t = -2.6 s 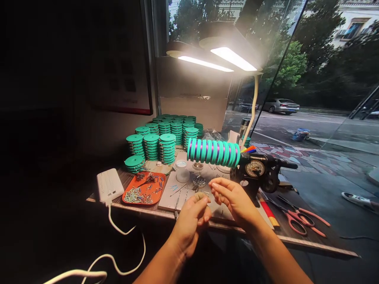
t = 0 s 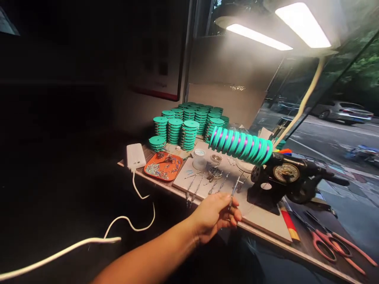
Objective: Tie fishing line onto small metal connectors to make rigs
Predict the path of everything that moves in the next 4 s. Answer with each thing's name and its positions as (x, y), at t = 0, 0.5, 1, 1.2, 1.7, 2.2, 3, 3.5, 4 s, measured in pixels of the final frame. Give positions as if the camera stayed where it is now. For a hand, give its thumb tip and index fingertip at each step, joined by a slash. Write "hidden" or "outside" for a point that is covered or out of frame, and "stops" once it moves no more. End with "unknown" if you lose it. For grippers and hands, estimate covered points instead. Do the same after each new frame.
fishing line rig with small metal connector: (233, 194) (232, 192) (226, 199) (226, 201) (225, 207) (226, 206) (229, 201) (220, 214) (219, 219)
left hand: (235, 193)/(236, 206) (233, 196)/(232, 209) (227, 198)/(227, 214) (227, 200)/(227, 217) (224, 213)/(224, 230) (224, 216)/(225, 234) (237, 194)/(234, 207) (231, 198)/(231, 213) (229, 202)/(231, 215)

